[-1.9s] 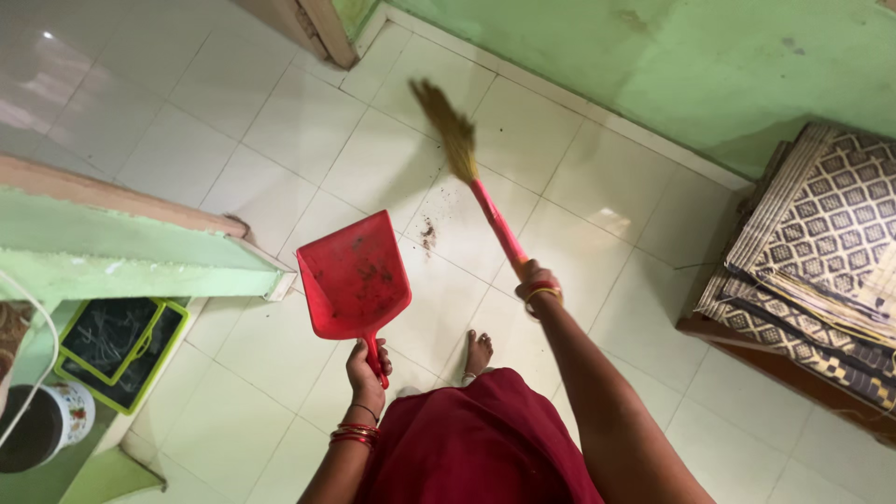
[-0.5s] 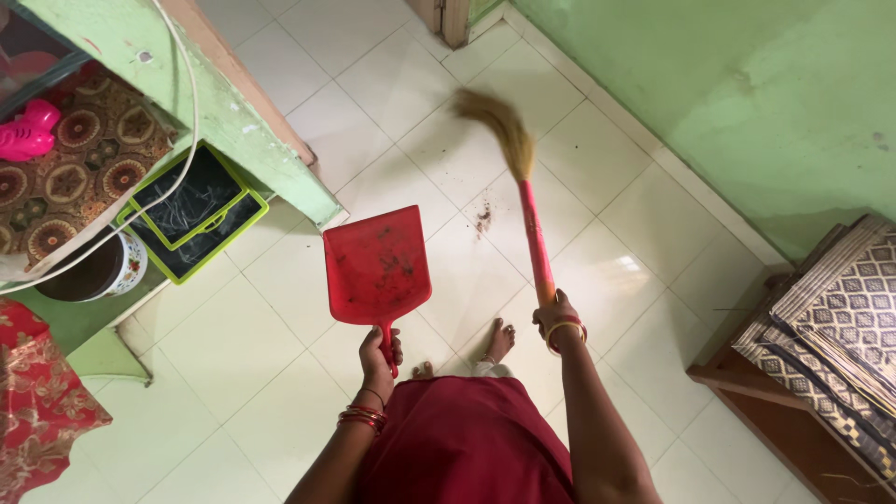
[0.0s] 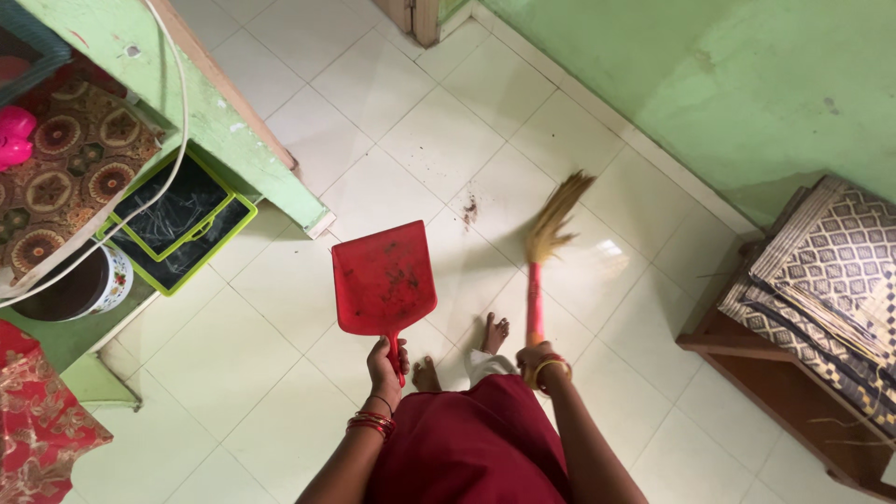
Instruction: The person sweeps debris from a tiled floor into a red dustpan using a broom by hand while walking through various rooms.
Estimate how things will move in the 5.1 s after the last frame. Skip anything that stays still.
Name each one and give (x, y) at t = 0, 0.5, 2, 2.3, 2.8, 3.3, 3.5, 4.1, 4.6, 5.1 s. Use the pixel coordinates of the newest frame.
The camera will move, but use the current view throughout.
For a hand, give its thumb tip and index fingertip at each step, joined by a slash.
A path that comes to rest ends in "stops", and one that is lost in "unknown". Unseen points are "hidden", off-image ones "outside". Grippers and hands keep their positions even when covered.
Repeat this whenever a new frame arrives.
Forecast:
red plastic dustpan: (385, 283) (397, 277) (508, 196) (506, 169) (503, 110) (503, 107) (503, 103) (528, 85) (536, 108) (531, 125)
grass broom with pink handle: (536, 263) (509, 209) (651, 160) (599, 147) (601, 59) (613, 78) (618, 64) (604, 28) (585, 25) (628, 11)
left hand: (383, 336)/(402, 342) (394, 331)/(410, 338) (516, 246)/(529, 246) (516, 216)/(528, 218) (514, 157)/(525, 160) (518, 152)/(529, 155) (523, 147)/(534, 150) (559, 126)/(567, 126) (574, 142)/(581, 141) (570, 158)/(578, 153)
right hand: (521, 360)/(530, 360) (522, 343)/(536, 315) (657, 240)/(663, 236) (629, 244)/(642, 228) (657, 178)/(660, 144) (642, 156)/(640, 157) (640, 132)/(643, 135) (632, 90)/(634, 92) (640, 83)/(634, 64) (687, 86)/(675, 73)

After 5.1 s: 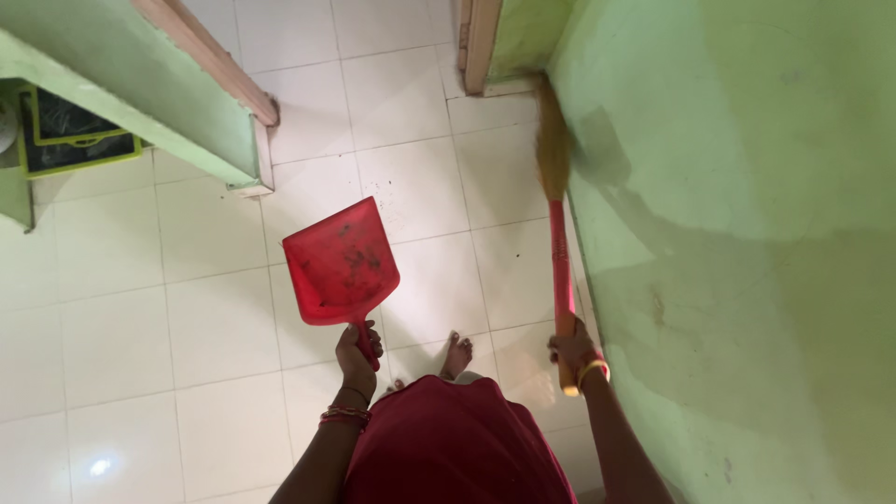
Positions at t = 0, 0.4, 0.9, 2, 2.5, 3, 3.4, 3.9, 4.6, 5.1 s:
red plastic dustpan: (342, 266) (315, 291) (282, 324) (252, 354) (310, 310) (322, 351) (319, 395) (327, 469) outside (376, 491)
grass broom with pink handle: (557, 217) (499, 212) (431, 213) (397, 238) (532, 204) (467, 198) (441, 165) (446, 216) (408, 368) (447, 398)
left hand: (351, 325)/(371, 323) (326, 353)/(347, 349) (298, 382)/(319, 377) (274, 410)/(297, 402) (332, 364)/(351, 358) (357, 400)/(376, 387) (362, 437)/(379, 422) outside/(396, 486) outside outside/(442, 499)
right hand: (551, 337)/(562, 313) (486, 308)/(498, 299) (463, 333)/(474, 300) (429, 343)/(431, 329) (517, 297)/(523, 292) (489, 279)/(492, 280) (509, 258)/(514, 255) (526, 293)/(532, 293) (552, 355)/(554, 337) (563, 360)/(558, 333)

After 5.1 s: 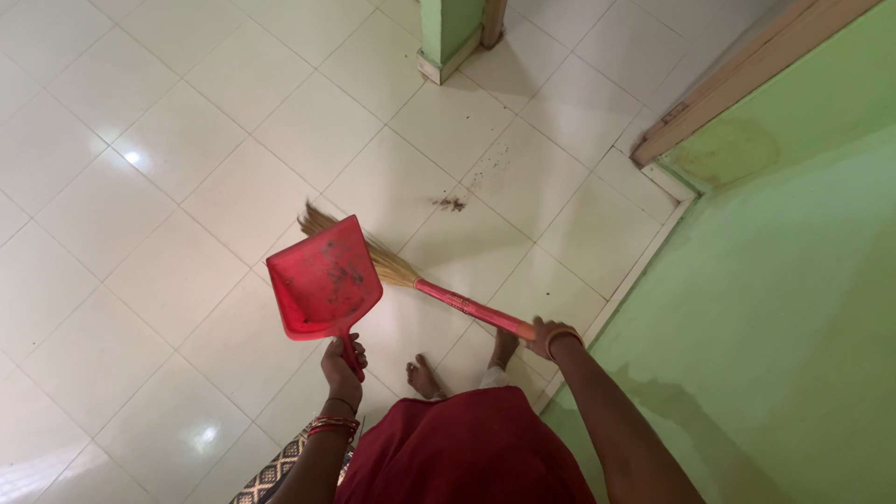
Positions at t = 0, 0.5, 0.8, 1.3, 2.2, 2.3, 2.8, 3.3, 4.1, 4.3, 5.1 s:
red plastic dustpan: (325, 281) (366, 260) (381, 254) (403, 243) (406, 196) (399, 184) (387, 112) (368, 84) (378, 31) (388, 9) outside
grass broom with pink handle: (424, 287) (524, 262) (580, 214) (589, 147) (551, 164) (563, 143) (489, 91) (534, 91) (506, 46) (534, 35) (530, 11)
left hand: (336, 338)/(354, 336) (377, 315)/(394, 315) (391, 311)/(408, 311) (415, 298)/(432, 298) (416, 250)/(433, 251) (409, 238)/(426, 238) (387, 166)/(404, 170) (360, 135)/(378, 143) (366, 79)/(383, 87) (373, 51)/(389, 63) outside/(432, 12)
right hand: (526, 345)/(540, 329) (612, 353)/(630, 353) (639, 301)/(663, 306) (636, 264)/(639, 278) (603, 239)/(613, 260) (600, 221)/(608, 244) (520, 180)/(531, 200) (534, 173)/(537, 192) (518, 121)/(522, 141) (545, 106)/(548, 133) (530, 80)/(529, 106)

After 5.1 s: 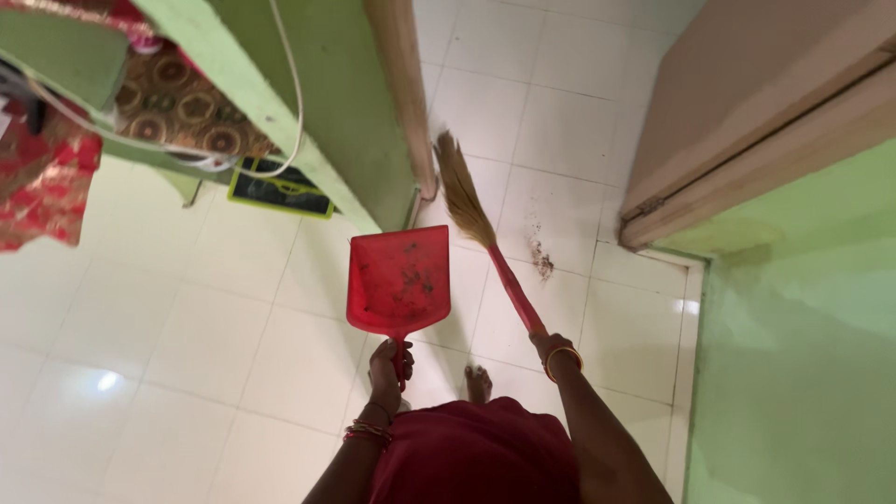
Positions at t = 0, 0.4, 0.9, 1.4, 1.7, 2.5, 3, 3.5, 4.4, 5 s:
red plastic dustpan: (399, 286) (400, 257) (409, 265) (410, 271) (395, 271) (375, 264) (374, 258) (378, 248) (441, 212) (471, 185)
grass broom with pink handle: (493, 249) (527, 220) (566, 337) (564, 404) (573, 352) (468, 280) (492, 274) (448, 246) (561, 247) (602, 187)
left hand: (389, 339)/(408, 345) (373, 307)/(387, 319) (369, 304)/(379, 318) (367, 309)/(375, 324) (354, 307)/(362, 322) (335, 303)/(345, 318) (335, 298)/(346, 312) (341, 290)/(353, 304) (408, 255)/(420, 268) (444, 231)/(457, 243)
right hand: (531, 330)/(541, 355) (521, 328)/(519, 352) (524, 469)/(519, 486) (518, 489)/outside (532, 441)/(545, 446) (418, 373)/(423, 377) (426, 371)/(429, 377) (416, 327)/(425, 333) (507, 328)/(507, 336) (556, 296)/(563, 300)

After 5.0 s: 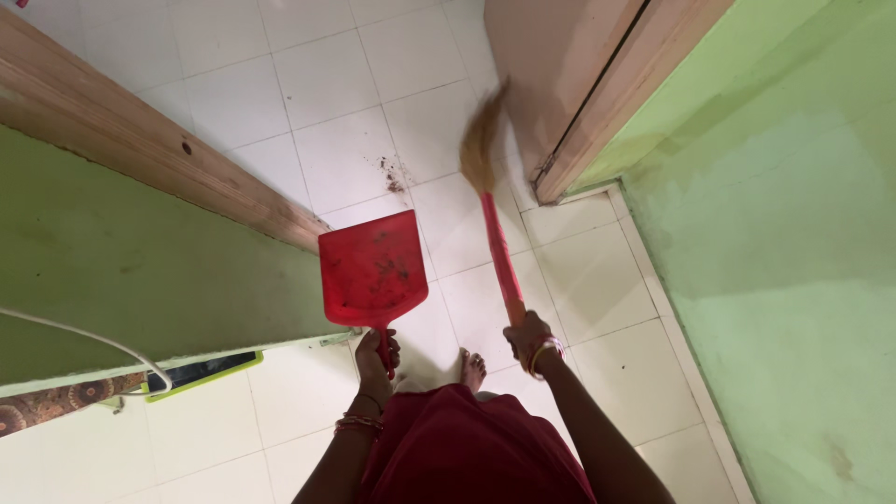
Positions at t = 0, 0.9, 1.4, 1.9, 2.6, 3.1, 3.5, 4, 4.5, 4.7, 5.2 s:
red plastic dustpan: (372, 272) (365, 195) (353, 164) (362, 135) (363, 127) (361, 162) (357, 181) (370, 251) (384, 298) (385, 303) (398, 283)
grass broom with pink handle: (490, 209) (482, 151) (465, 139) (481, 66) (446, 37) (461, 79) (471, 88) (460, 138) (459, 127) (456, 176) (515, 187)
left hand: (373, 331)/(392, 334) (358, 249)/(375, 255) (351, 215)/(370, 220) (376, 183)/(394, 184) (387, 175)/(403, 173) (390, 205)/(407, 202) (389, 225)/(405, 219) (405, 296)/(422, 289) (420, 341)/(435, 331) (422, 344)/(438, 334) (436, 326)/(450, 317)
right hand: (507, 332)/(516, 331) (466, 217)/(472, 221) (446, 215)/(452, 214) (487, 137)/(491, 137) (510, 126)/(512, 125) (504, 161)/(511, 160) (513, 173)/(521, 176) (508, 199)/(517, 206) (574, 185)/(594, 186) (590, 199)/(606, 191) (617, 192)/(629, 177)

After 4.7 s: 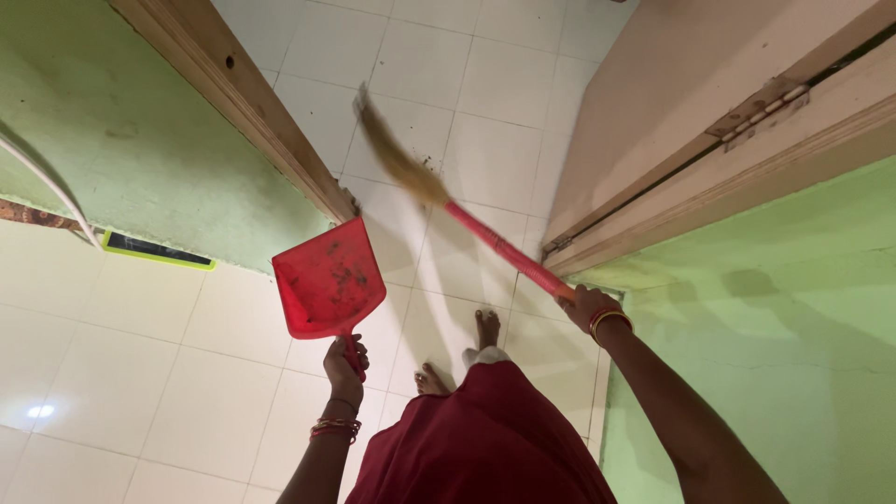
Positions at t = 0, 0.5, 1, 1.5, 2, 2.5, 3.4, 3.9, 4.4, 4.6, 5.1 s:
red plastic dustpan: (329, 283) (350, 272) (357, 250) (388, 213) (383, 196) (371, 145) (363, 118) (375, 92) (375, 82) (366, 76) (336, 70)
grass broom with pink handle: (456, 210) (507, 249) (494, 149) (463, 209) (483, 150) (426, 82) (419, 116) (458, 25) (403, 58) (416, 85) (396, 19)
left hand: (338, 337)/(357, 337) (359, 329)/(376, 328) (369, 304)/(388, 304) (397, 264)/(416, 265) (391, 246)/(410, 247) (376, 194)/(394, 197) (375, 163)/(393, 163) (398, 131)/(414, 128) (398, 121)/(418, 116) (389, 114)/(409, 108) (361, 106)/(380, 100)
right hand: (558, 298)/(579, 300) (591, 306)/(611, 299) (583, 244)/(603, 244) (542, 249)/(557, 241) (553, 202)/(570, 208) (517, 156)/(536, 162) (514, 128)/(532, 124) (538, 65)/(558, 75) (498, 61)/(512, 57) (479, 79)/(491, 73) (474, 39)/(494, 48)

